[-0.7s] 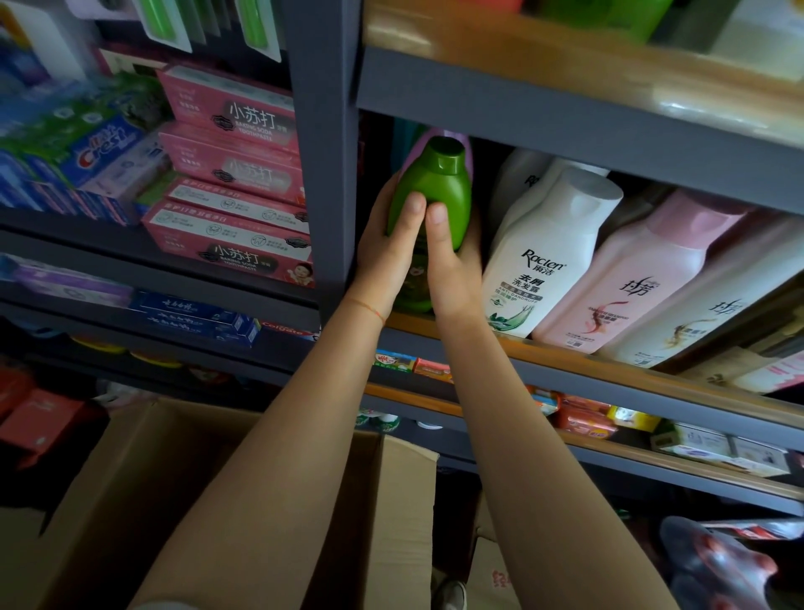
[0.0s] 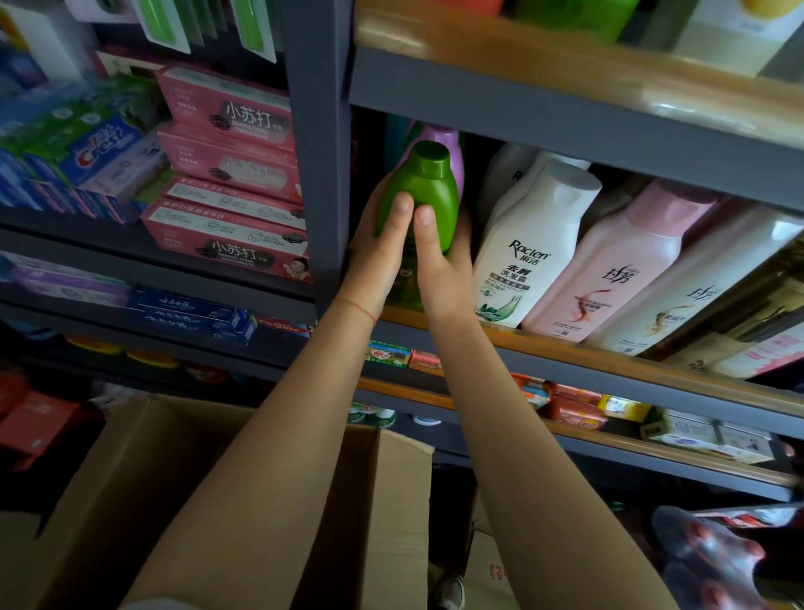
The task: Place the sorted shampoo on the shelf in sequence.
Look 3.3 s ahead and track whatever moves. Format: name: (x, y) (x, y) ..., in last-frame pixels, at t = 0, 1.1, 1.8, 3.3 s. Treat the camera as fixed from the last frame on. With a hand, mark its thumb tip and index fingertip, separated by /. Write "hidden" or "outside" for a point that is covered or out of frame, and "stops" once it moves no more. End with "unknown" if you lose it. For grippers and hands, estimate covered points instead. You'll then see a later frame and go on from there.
small green shampoo bottle: (418, 220) (424, 230) (425, 237) (425, 237)
left hand: (415, 189)/(406, 172) (420, 236)/(400, 209) (590, 238)/(532, 214) (640, 236)/(597, 208)
right hand: (416, 210)/(431, 201) (432, 272)/(433, 246) (576, 317)/(583, 249) (658, 314)/(695, 235)

